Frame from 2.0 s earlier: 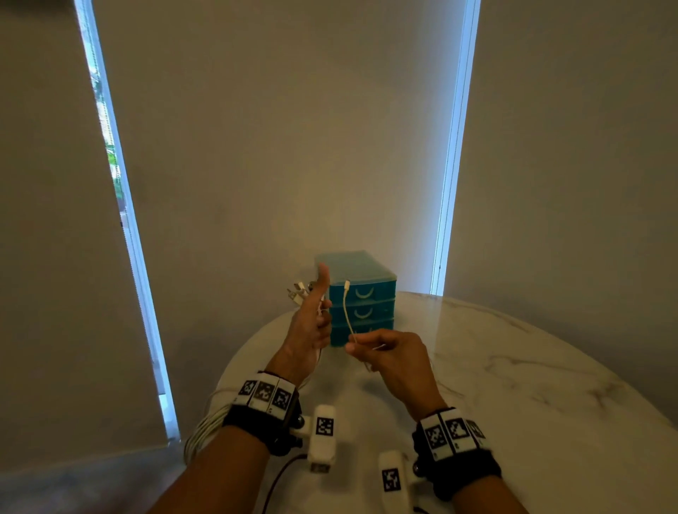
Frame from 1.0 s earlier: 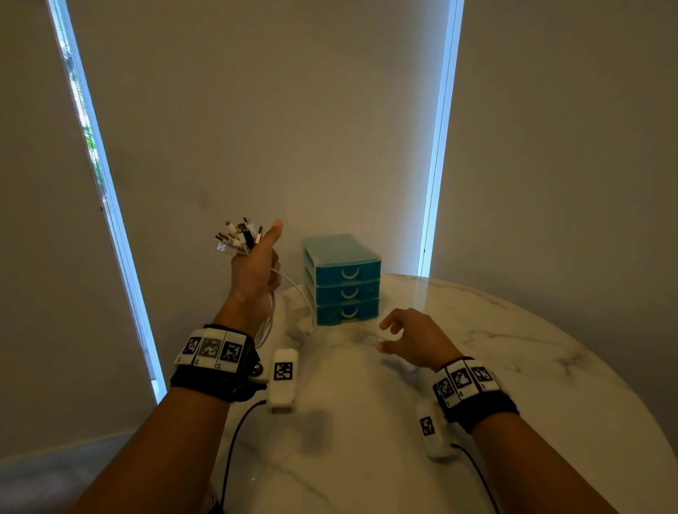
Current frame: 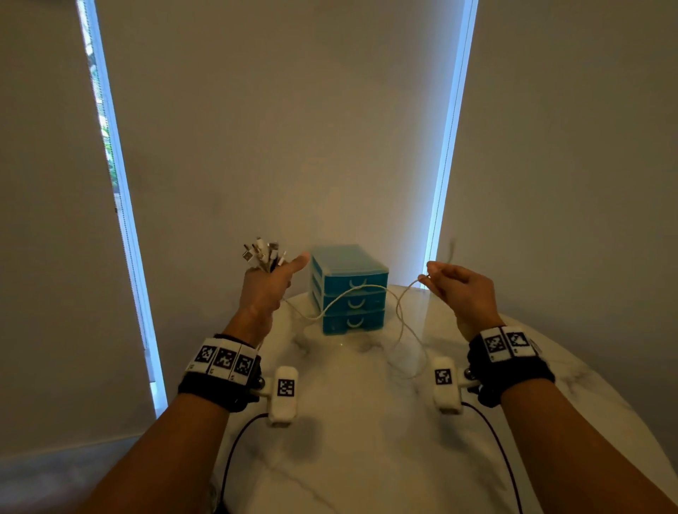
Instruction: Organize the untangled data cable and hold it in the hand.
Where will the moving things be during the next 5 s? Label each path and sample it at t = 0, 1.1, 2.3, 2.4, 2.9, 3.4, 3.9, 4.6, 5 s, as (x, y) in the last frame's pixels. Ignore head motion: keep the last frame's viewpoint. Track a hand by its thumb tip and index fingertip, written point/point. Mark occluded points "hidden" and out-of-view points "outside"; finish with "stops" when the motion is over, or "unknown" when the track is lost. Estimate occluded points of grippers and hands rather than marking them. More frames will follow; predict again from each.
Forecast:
bundle of mostly white data cables: (265, 260) (354, 300) (336, 285) (335, 284) (310, 292) (206, 264) (190, 243) (325, 374) (350, 377)
left hand: (307, 254)/(289, 266) (372, 321)/(366, 306) (360, 304)/(355, 286) (360, 304)/(353, 287) (333, 315)/(322, 306) (240, 257)/(233, 282) (222, 252)/(214, 258) (375, 345)/(371, 359) (388, 352)/(389, 359)
right hand: (429, 269)/(431, 267) (399, 284)/(402, 279) (386, 342)/(384, 348) (383, 342)/(383, 353) (405, 296)/(401, 305) (444, 250)/(440, 256) (306, 282)/(299, 290) (362, 305)/(348, 291) (392, 309)/(371, 311)

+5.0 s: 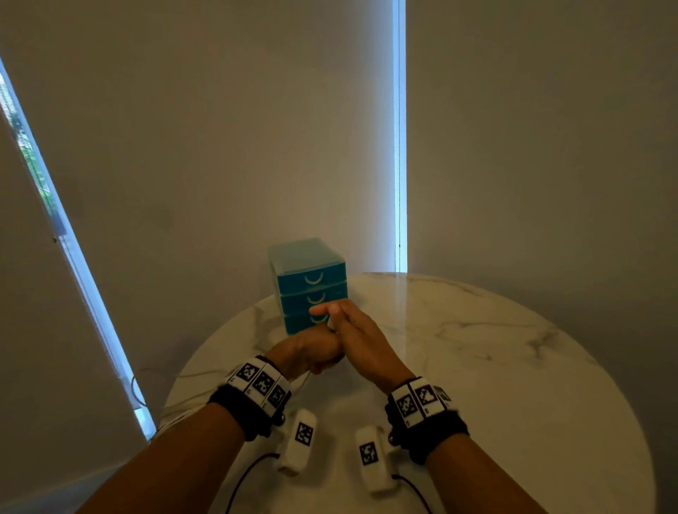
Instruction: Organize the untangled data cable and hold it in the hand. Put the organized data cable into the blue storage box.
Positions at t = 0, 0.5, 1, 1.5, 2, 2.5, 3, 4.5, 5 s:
bundle of mostly white data cables: (304, 378) (346, 306) (375, 325) (319, 364) (267, 362) (283, 360) (283, 358) (298, 352) (294, 354)
left hand: (344, 345)/(342, 354) (369, 333)/(352, 329) (401, 350)/(365, 336) (316, 393)/(289, 404) (183, 396)/(173, 406) outside/(5, 314) (195, 318)/(176, 303) (137, 371)/(140, 332) (422, 297)/(416, 335)
right hand: (335, 302)/(315, 307) (307, 348)/(306, 323) (374, 324)/(337, 329) (363, 308)/(359, 332) (388, 294)/(385, 322) (429, 307)/(429, 329) (416, 297)/(413, 327) (444, 295)/(440, 326) (442, 299)/(436, 322)

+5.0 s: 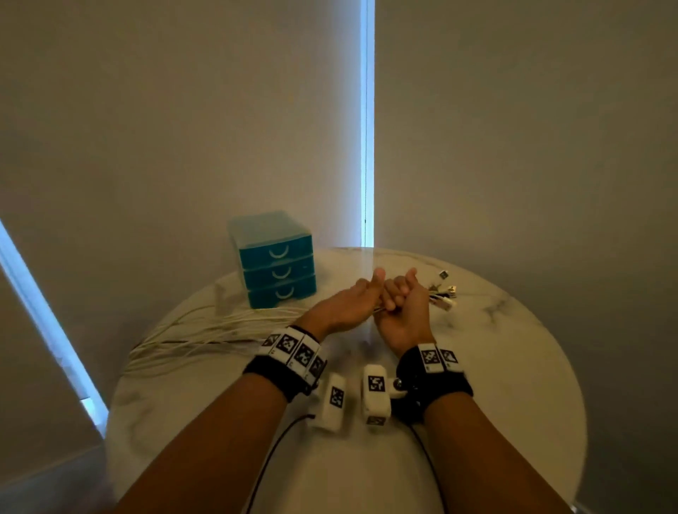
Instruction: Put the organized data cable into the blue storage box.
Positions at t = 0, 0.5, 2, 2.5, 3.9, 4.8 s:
bundle of mostly white data cables: (260, 329) (380, 311) (336, 299) (353, 277) (364, 299) (379, 270)
left hand: (390, 266)/(383, 305) (374, 293)/(360, 328) (328, 274)/(328, 298) (341, 260)/(343, 301) (348, 269)/(355, 271) (412, 241)/(396, 260)
right hand: (408, 270)/(402, 291) (421, 277)/(405, 286) (331, 279)/(328, 313) (376, 261)/(365, 278) (363, 266)/(357, 290) (348, 282)/(346, 273)

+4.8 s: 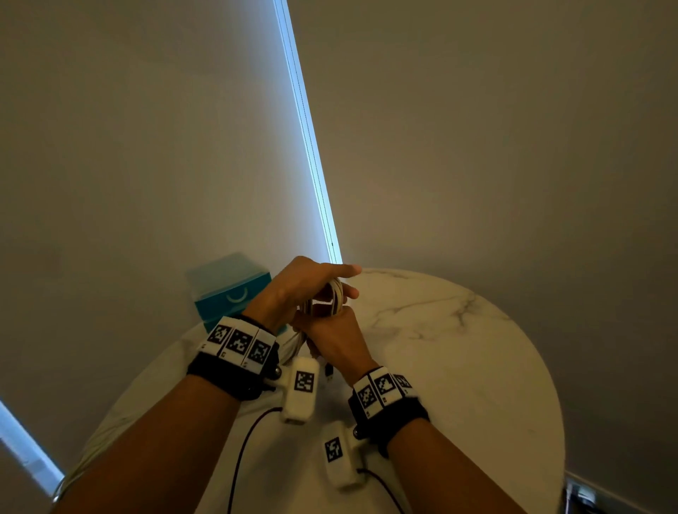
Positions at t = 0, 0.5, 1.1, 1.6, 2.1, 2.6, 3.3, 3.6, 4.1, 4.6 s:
bundle of mostly white data cables: (331, 300) (325, 324) (344, 308) (320, 333) (329, 347) (319, 350) (340, 349) (350, 348) (345, 353) (260, 358)
left hand: (358, 264)/(348, 285) (374, 290)/(354, 300) (359, 268)/(335, 262) (322, 359)/(313, 358) (308, 383)/(301, 364) (299, 342)/(285, 375) (295, 383)/(275, 367) (342, 379)/(323, 370) (278, 338)/(255, 386) (247, 289)/(234, 320)

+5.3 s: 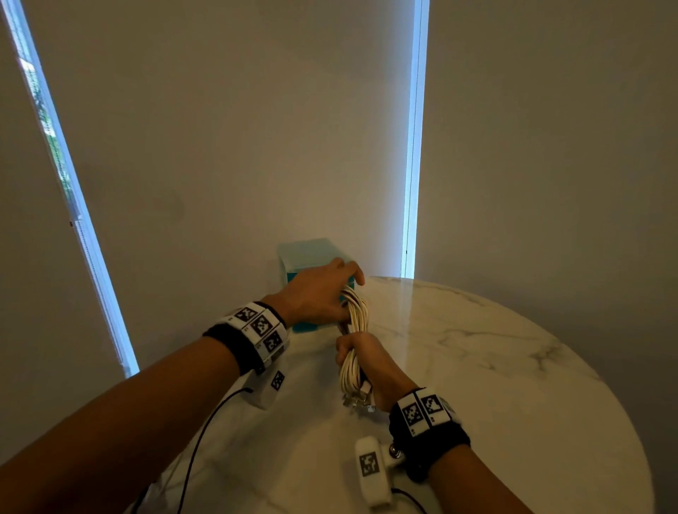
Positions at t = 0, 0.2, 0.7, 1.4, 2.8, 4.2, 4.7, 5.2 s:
bundle of mostly white data cables: (355, 329) (356, 332) (383, 327) (383, 324) (425, 316) (454, 323) (464, 325) (391, 323)
left hand: (351, 317)/(362, 282) (351, 314)/(381, 293) (383, 298)/(407, 306) (384, 293)/(405, 297) (396, 335)/(389, 346) (397, 328)/(389, 355) (382, 325)/(388, 355) (401, 334)/(390, 327)
right hand: (339, 360)/(351, 351) (341, 359)/(353, 356) (347, 319)/(350, 325) (344, 329)/(342, 343) (404, 303)/(399, 315) (435, 293)/(448, 314) (462, 284)/(466, 311) (374, 304)/(383, 321)

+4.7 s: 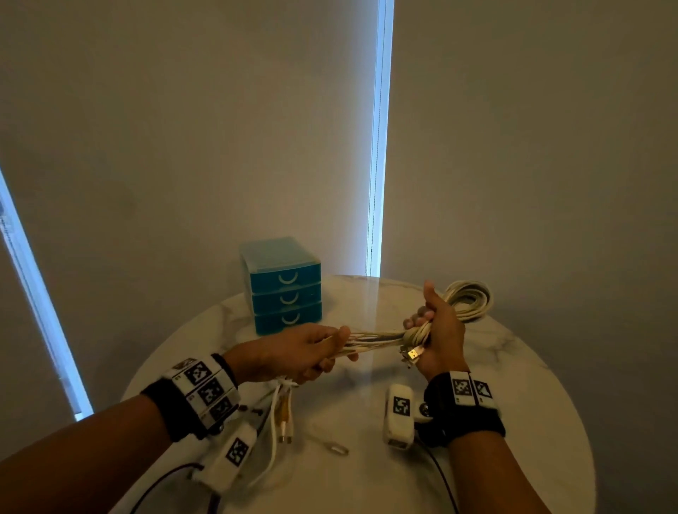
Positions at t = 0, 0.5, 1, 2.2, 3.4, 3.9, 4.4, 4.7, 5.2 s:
bundle of mostly white data cables: (429, 323) (359, 323) (325, 359) (341, 336) (354, 329) (344, 329) (353, 329) (355, 328) (380, 314)
left hand: (350, 325)/(356, 356) (369, 335)/(357, 327) (336, 314)/(316, 302) (340, 304)/(341, 303) (326, 288)/(338, 320) (354, 269)/(340, 330) (346, 276)/(338, 310) (336, 279)/(335, 307) (346, 280)/(356, 294)
right hand: (427, 282)/(431, 309) (341, 304)/(350, 321) (305, 304)/(295, 332) (324, 344)/(318, 352) (353, 304)/(344, 328) (342, 323)/(340, 345) (331, 317)/(339, 344) (349, 297)/(337, 340) (388, 284)/(359, 309)

